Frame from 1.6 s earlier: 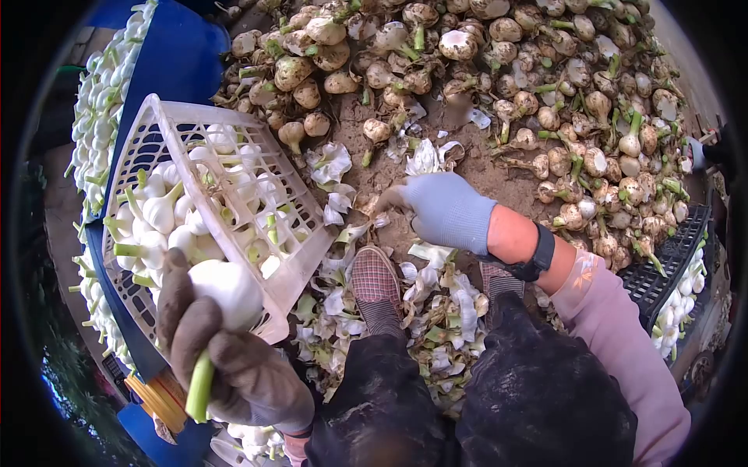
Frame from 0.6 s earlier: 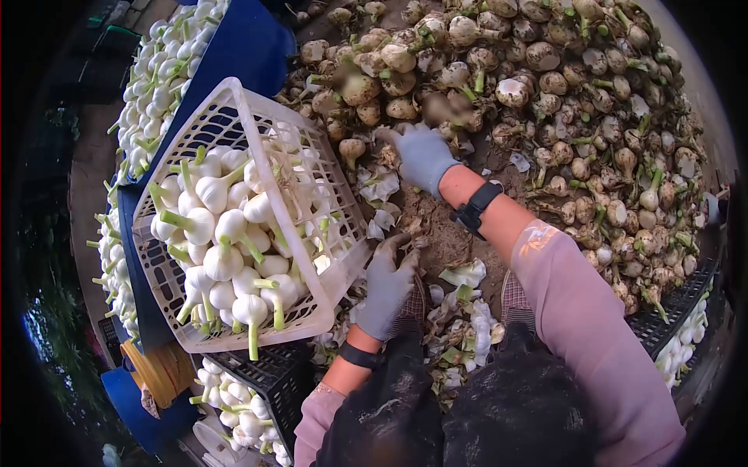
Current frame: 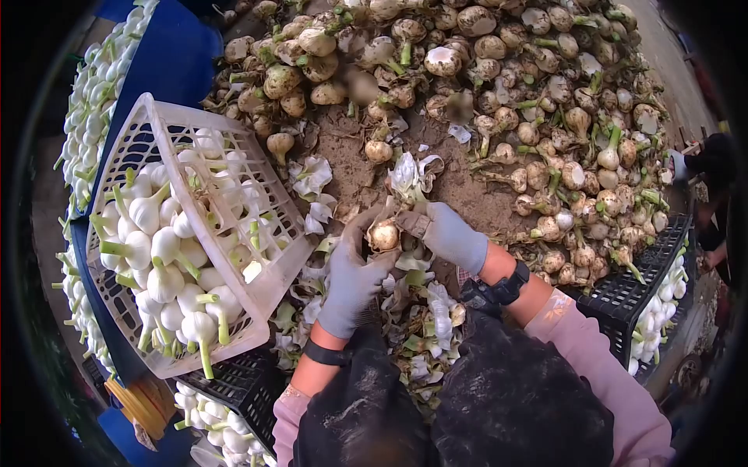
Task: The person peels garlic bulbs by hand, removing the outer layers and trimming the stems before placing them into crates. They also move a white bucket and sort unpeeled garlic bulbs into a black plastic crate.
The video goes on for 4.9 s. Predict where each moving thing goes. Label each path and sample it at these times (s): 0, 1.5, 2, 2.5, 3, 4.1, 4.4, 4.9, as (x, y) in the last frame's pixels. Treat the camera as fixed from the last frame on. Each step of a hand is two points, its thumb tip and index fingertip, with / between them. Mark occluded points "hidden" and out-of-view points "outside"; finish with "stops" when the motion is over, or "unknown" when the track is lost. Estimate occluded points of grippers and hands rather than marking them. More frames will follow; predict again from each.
small garlic bulb: (382, 236) (357, 231) hidden hidden hidden hidden hidden hidden
garlic bulb with green stem: (279, 145) (279, 145) (280, 146) (346, 180) (390, 249) (400, 258) (393, 263) (346, 224)
left hand: (396, 252)/(381, 209) (326, 219)/(352, 206) (179, 352)/(109, 327) (347, 281)/(309, 220) (407, 264)/(390, 214) (423, 259)/(413, 227) (383, 238)/(402, 232) (315, 217)/(345, 196)
right hand: (400, 219)/(396, 210) (446, 345)/(426, 343) (309, 158)/(289, 148) (334, 183)/(328, 162) (405, 241)/(412, 247) (431, 267)/(417, 250) (451, 281)/(448, 276) (381, 264)/(371, 252)

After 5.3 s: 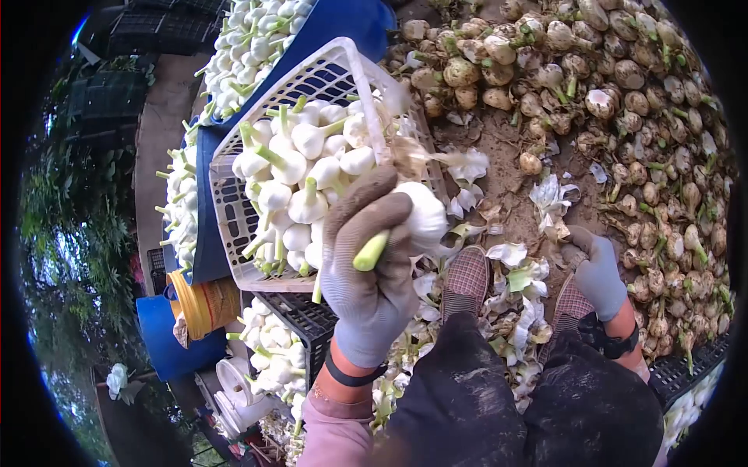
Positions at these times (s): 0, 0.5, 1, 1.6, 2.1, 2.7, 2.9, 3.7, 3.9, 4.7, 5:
garlic bulb with green stem: hidden hidden hidden (577, 157) (555, 234) (539, 212) (546, 229) (530, 238) (544, 226) (541, 242) (537, 248)
left hand: (412, 227)/(398, 198) (259, 200)/(251, 189) (316, 206)/(293, 163) (546, 201)/(544, 189) (553, 255)/(557, 214) (537, 224)/(534, 188) (552, 252)/(548, 209) (520, 225)/(522, 217) (535, 215)/(532, 199) (551, 263)/(543, 213) (541, 268)/(542, 225)
right hand: (563, 251)/(550, 234) (558, 257)/(553, 240) (514, 332)/(503, 315) (590, 172)/(576, 132) (573, 222)/(565, 237) (564, 230)/(567, 209) (560, 235)/(554, 223) (556, 247)/(546, 235) (563, 238)/(554, 230) (578, 241)/(576, 212) (560, 256)/(564, 242)

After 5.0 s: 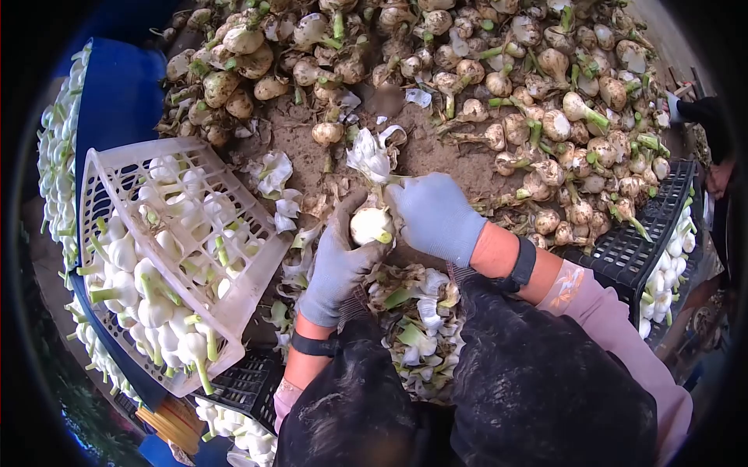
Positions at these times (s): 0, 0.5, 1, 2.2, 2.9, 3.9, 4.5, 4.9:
garlic bulb with green stem: (370, 226) (342, 217) hidden hidden hidden hidden hidden hidden
large garlic bulb with green stem: hidden hidden (288, 75) (368, 229) (364, 218) (362, 215) (360, 233) (364, 212)
left hand: (385, 247)/(366, 197) (308, 211)/(334, 183) (138, 399)/(90, 382) (389, 242)/(367, 191) (391, 245)/(355, 184) (332, 219)/(349, 183) (321, 202)/(325, 186) (372, 219)/(365, 199)
right hand: (403, 218)/(400, 200) (450, 155)/(455, 146) (301, 105)/(303, 91) (392, 208)/(397, 206) (383, 201)/(386, 208) (407, 201)/(401, 179) (383, 248)/(370, 236) (416, 194)/(411, 179)

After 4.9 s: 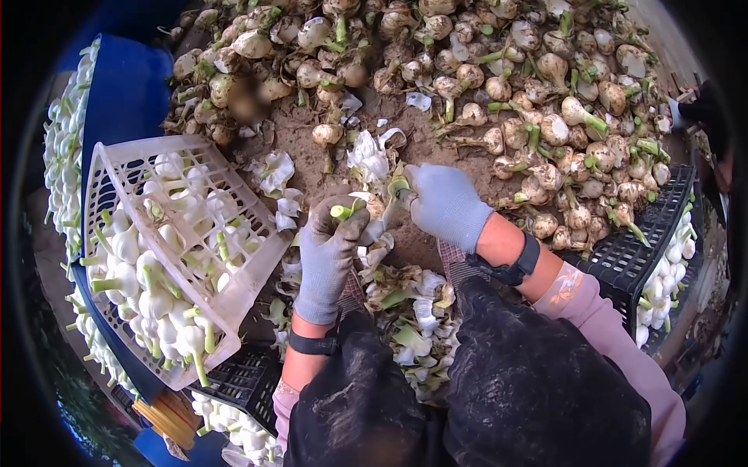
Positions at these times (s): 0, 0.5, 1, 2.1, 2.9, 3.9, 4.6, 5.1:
large garlic bulb with green stem: (361, 211) (355, 210) (350, 212) (277, 250) hidden hidden hidden hidden
garlic bulb with green stem: hidden hidden hidden hidden hidden hidden outside (317, 180)
left hand: (368, 218)/(362, 199) (343, 200)/(341, 191) (352, 209)/(343, 194) (222, 251)/(239, 227) (374, 223)/(370, 194) (362, 227)/(363, 207) (315, 184)/(317, 173) (343, 200)/(308, 159)
right hand: (413, 196)/(409, 181) (369, 206)/(376, 190) (375, 216)/(370, 192) (411, 282)/(425, 266) (355, 197)/(317, 208) (338, 235)/(339, 215) outside (341, 149)/(344, 155)

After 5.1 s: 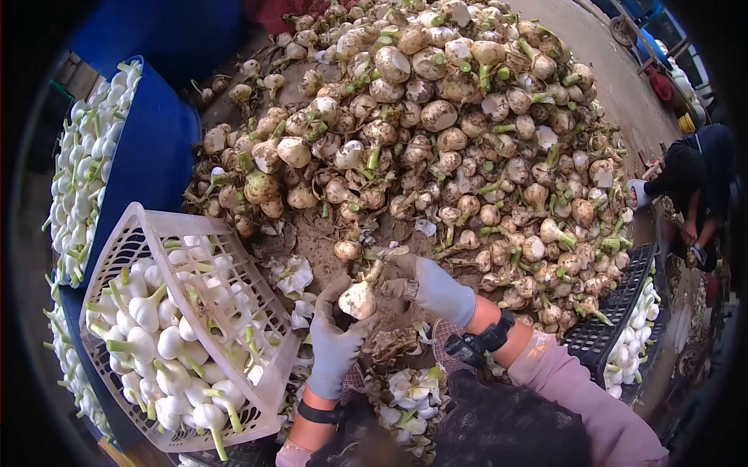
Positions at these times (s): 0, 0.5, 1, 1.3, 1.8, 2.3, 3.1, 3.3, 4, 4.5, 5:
garlic bulb with green stem: (358, 300) (369, 331) (366, 320) (362, 334) (336, 353) hidden hidden hidden hidden hidden hidden
garlic bulb with green stem: (294, 152) (294, 152) (294, 152) (294, 152) (294, 152) (291, 149) (388, 342) (397, 329) (388, 321) (370, 377) (343, 350)
left hand: (377, 317)/(347, 280) (387, 347)/(361, 308) (383, 336)/(352, 294) (363, 326)/(352, 308) (304, 376)/(318, 346) (336, 399)/(330, 358) (405, 356)/(387, 311) (418, 340)/(387, 291) (387, 322)/(377, 302) (336, 354)/(351, 320) (307, 335)/(332, 308)
right hand: (384, 281)/(379, 282) (385, 323)/(389, 335) (382, 322)/(376, 312) (384, 350)/(378, 340) (437, 362)/(433, 354) (299, 173)/(300, 149) (401, 321)/(401, 337) (411, 315)/(410, 320) (409, 330)/(401, 320) (435, 336)/(429, 324) (361, 357)/(350, 321)

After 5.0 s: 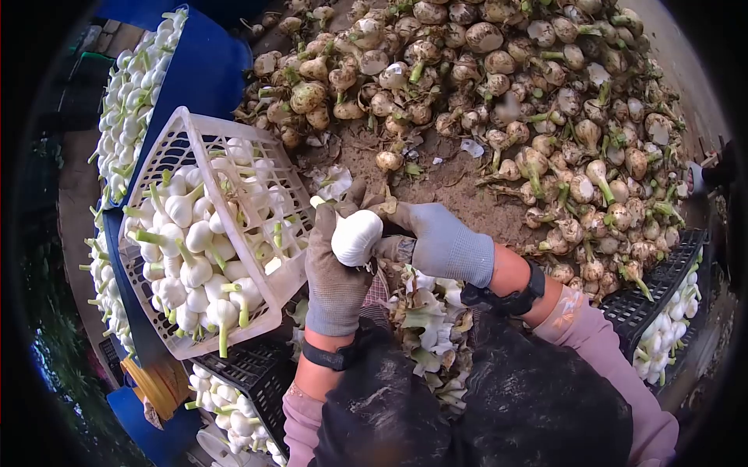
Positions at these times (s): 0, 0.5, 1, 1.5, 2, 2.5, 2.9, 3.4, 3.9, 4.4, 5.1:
garlic bulb with green stem: (356, 237) (378, 212) (377, 214) (371, 221) (373, 247) hidden hidden hidden hidden hidden hidden
garlic bulb with thick green stem: hidden hidden hidden hidden hidden hidden (522, 175) (446, 236) (425, 234) (420, 226) (390, 227)
left hand: (320, 212)/(354, 194) (389, 235)/(386, 222) (387, 239)/(383, 227) (371, 252)/(367, 238) (356, 281)/(353, 276) (417, 234)/(400, 182) (441, 274)/(442, 249) (444, 251)/(447, 197) (417, 241)/(424, 198) (425, 234)/(414, 199) (355, 204)/(376, 201)
right hand: (375, 251)/(372, 213) (402, 220)/(415, 207) (409, 226)/(418, 213) (421, 222)/(429, 215) (451, 219)/(456, 207) (520, 186)/(520, 174) (519, 207)/(512, 187) (454, 237)/(456, 216) (457, 234)/(460, 225) (432, 251)/(428, 239) (462, 249)/(463, 228)

